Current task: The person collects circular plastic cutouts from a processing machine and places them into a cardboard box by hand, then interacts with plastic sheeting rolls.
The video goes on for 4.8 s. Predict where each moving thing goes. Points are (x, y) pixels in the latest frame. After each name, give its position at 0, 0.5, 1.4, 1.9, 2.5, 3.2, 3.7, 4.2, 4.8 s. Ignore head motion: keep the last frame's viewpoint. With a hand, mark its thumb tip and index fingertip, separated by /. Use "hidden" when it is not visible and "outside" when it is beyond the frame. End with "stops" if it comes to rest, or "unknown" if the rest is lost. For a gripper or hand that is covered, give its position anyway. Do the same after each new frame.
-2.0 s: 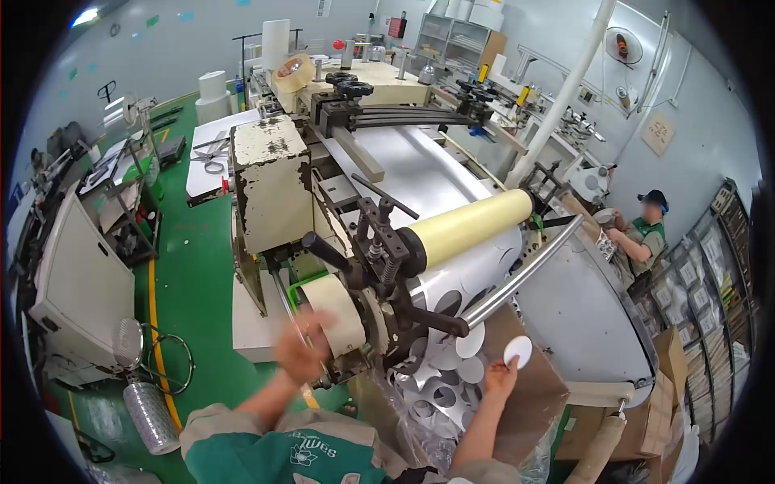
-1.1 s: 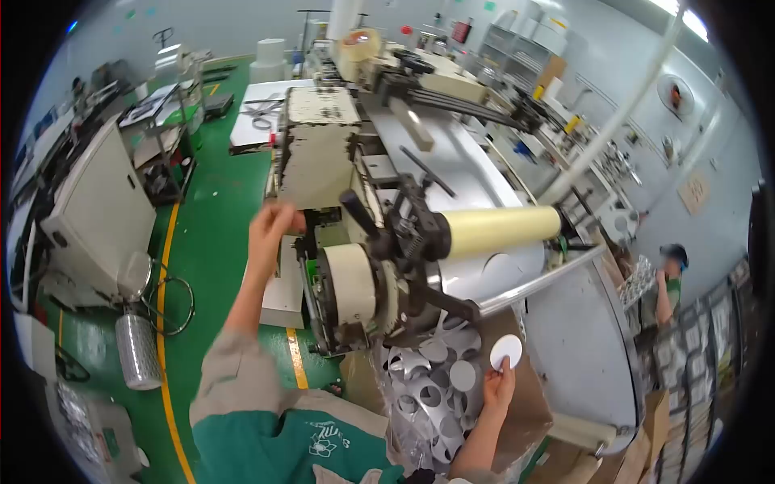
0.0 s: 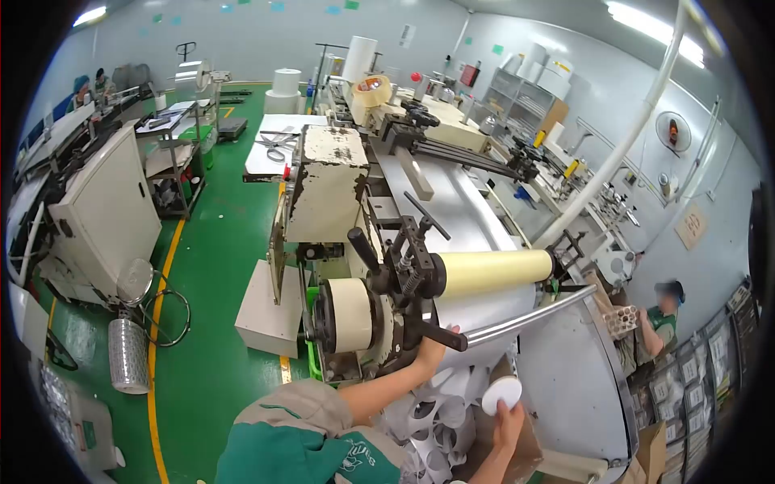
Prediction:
white circular plastic cutouts: (501, 394) (491, 360) (491, 346) (522, 378) (506, 374) (481, 368) hidden hidden (488, 453)
silver sheet with round holes: (466, 363) (461, 365) (449, 372) (470, 362) (462, 372) (450, 385) hidden hidden (450, 367)
left hand: (454, 328)/(453, 333) (451, 340)/(457, 336) (449, 344)/(453, 349) (460, 339)/(457, 341) (458, 333)/(458, 331) (459, 381)/(455, 385) (404, 361)/(415, 351) unknown
right hand: (500, 403)/(508, 391) (491, 370)/(497, 361) (472, 354)/(476, 341) (525, 388)/(522, 382) (487, 355)/(493, 351) (482, 375)/(488, 366) (411, 348)/(426, 345) unknown

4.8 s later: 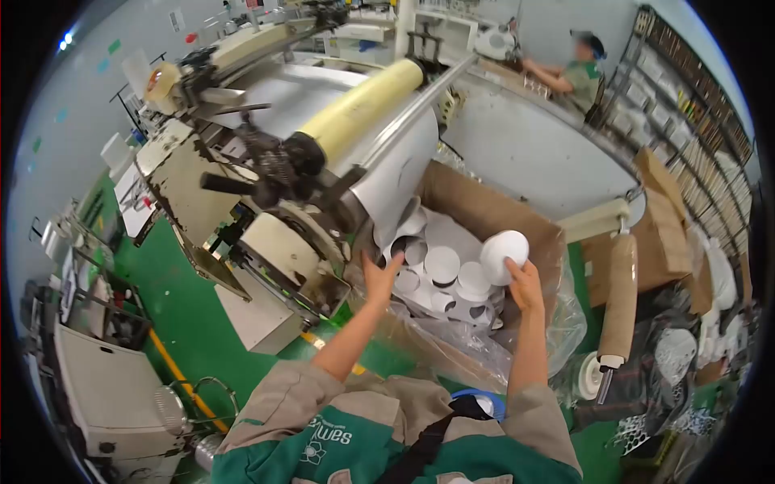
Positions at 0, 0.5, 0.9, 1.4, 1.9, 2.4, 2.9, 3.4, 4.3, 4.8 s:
white circular plastic cutouts: (504, 255) (469, 263) (503, 286) (510, 265) (510, 237) (492, 204) (488, 205) (421, 179) (450, 157) (442, 171)
silver sheet with round holes: (402, 212) (438, 214) (444, 203) (445, 198) (434, 198) (413, 194) (416, 226) (406, 217) (385, 182) (405, 203)
left hand: (402, 257)/(372, 248) (445, 254)/(449, 255) (443, 244)/(443, 242) (439, 238)/(436, 236) (418, 215)/(406, 210) (384, 187)/(378, 190) (396, 197)/(400, 200) (379, 190)/(387, 188) (352, 166)/(366, 166) (366, 170)/(375, 171)
right hand: (508, 259)/(505, 251) (473, 267)/(468, 260) (512, 286)/(514, 279) (512, 267)/(507, 265) (502, 240)/(501, 231) (488, 211)/(486, 200) (492, 211)/(493, 200) (426, 182)/(424, 172) (457, 163)/(456, 156) (380, 162)/(384, 147)

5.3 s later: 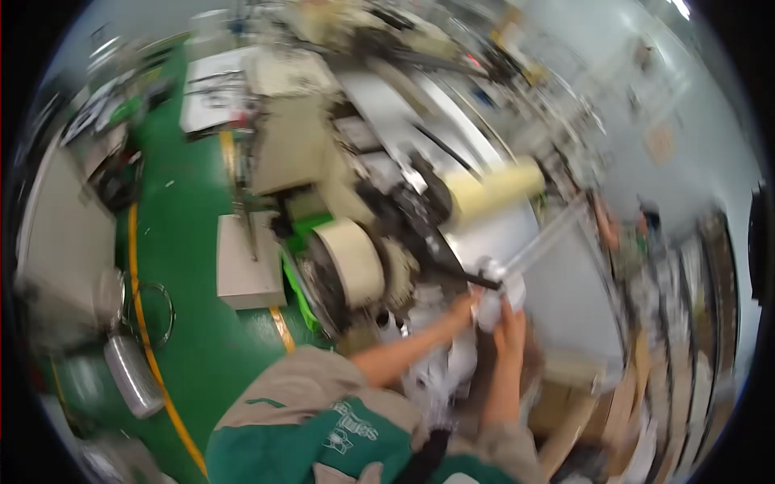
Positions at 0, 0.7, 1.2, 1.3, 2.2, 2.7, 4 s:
white circular plastic cutouts: (504, 299) (501, 285) (509, 290) (461, 279) (126, 186) (136, 132) (162, 112)
silver sheet with round holes: (475, 317) (474, 301) (476, 311) (444, 308) hidden hidden hidden
left hand: (481, 298)/(484, 307) (471, 276)/(477, 280) (476, 301)/(471, 293) (433, 319)/(435, 297) (123, 186)/(126, 188) (134, 131)/(134, 134) (160, 110)/(158, 112)
right hand: (504, 305)/(504, 293) (504, 284)/(506, 272) (513, 301)/(519, 292) (522, 309)/(528, 303) (228, 151)/(250, 148) (183, 148)/(197, 148) (190, 114)/(192, 119)

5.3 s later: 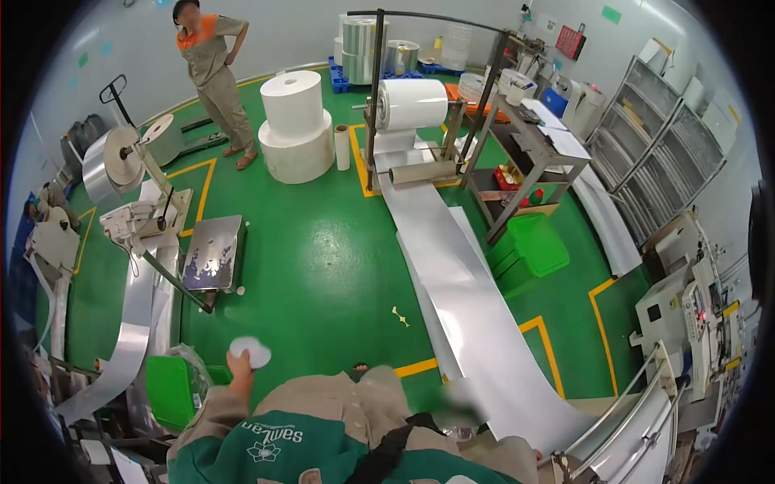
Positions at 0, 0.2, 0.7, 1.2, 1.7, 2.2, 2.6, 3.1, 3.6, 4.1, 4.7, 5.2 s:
white circular plastic cutouts: (249, 352) (281, 284) (344, 216) (288, 205) (273, 167) (314, 127) (390, 89) (399, 84) (406, 112) (461, 116) (535, 111) (533, 116)
left hand: (247, 351)/(234, 346) (279, 282)/(267, 277) (340, 213)/(330, 213) (283, 203)/(276, 213) (270, 163)/(263, 171) (313, 125)/(305, 127) (388, 86)/(385, 88) (397, 81)/(393, 82) (404, 115)/(402, 113) (402, 79)/(392, 77) (399, 101)/(388, 97) (400, 104)/(387, 101)
right hand: (505, 426)/(509, 426) (483, 403)/(487, 404) (459, 249)/(461, 248) (390, 101)/(396, 91) (380, 91)/(383, 78) (388, 106)/(391, 94) (421, 99)/(423, 102) (433, 87)/(436, 89) (415, 105)/(418, 109) (458, 115)/(459, 120) (533, 113)/(537, 113) (533, 116)/(536, 114)

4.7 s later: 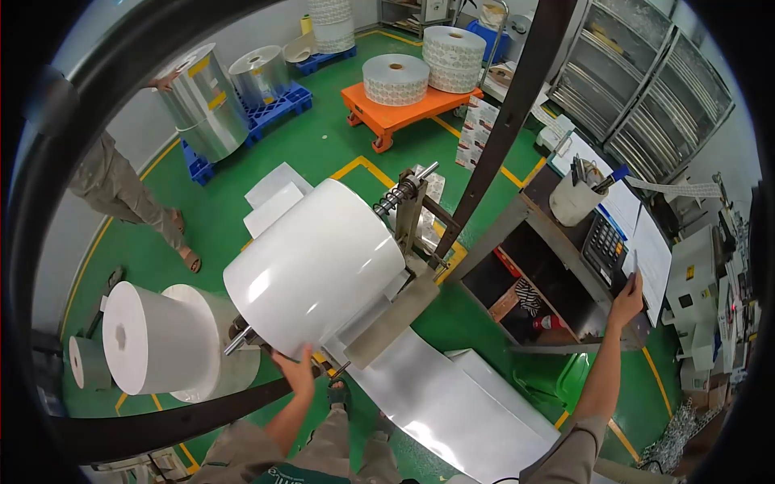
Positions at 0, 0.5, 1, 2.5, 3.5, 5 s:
glossy white sheeting roll: (314, 266) (315, 268) (323, 275) (325, 276) (341, 269) (341, 269)
left hand: (301, 343)/(271, 340) (307, 342)/(276, 338) (294, 332)/(276, 321) (283, 331)/(268, 326) (415, 176)/(404, 178) (416, 180)/(407, 179)
right hand: (634, 277)/(640, 270) (627, 271)/(631, 259) stops

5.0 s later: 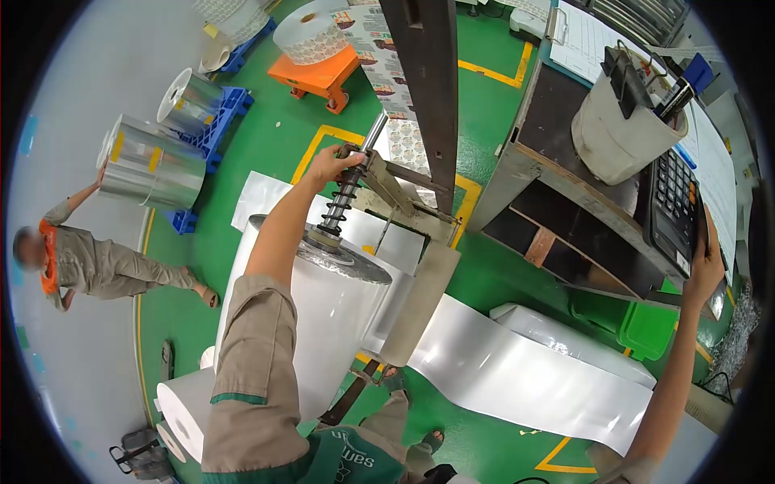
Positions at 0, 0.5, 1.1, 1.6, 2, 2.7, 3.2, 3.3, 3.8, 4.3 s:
white circular plastic cutouts: (702, 221) (703, 221) (707, 224) (696, 404) outside outside outside outside outside outside
glossy white sheeting roll: (317, 309) (317, 309) (317, 309) (296, 308) (294, 302) (300, 303) (300, 317) stops
left hand: (359, 156)/(352, 155) (358, 154)/(353, 155) (300, 300)/(255, 281) (269, 407)/(277, 394) (253, 397)/(265, 388) (262, 398)/(274, 390) (274, 417)/(279, 406) (324, 441)/(315, 429) outside outside
right hand: (705, 230)/(709, 209) (704, 232)/(709, 209) (705, 229)/(711, 210) (686, 413)/(695, 401) outside outside outside outside outside outside

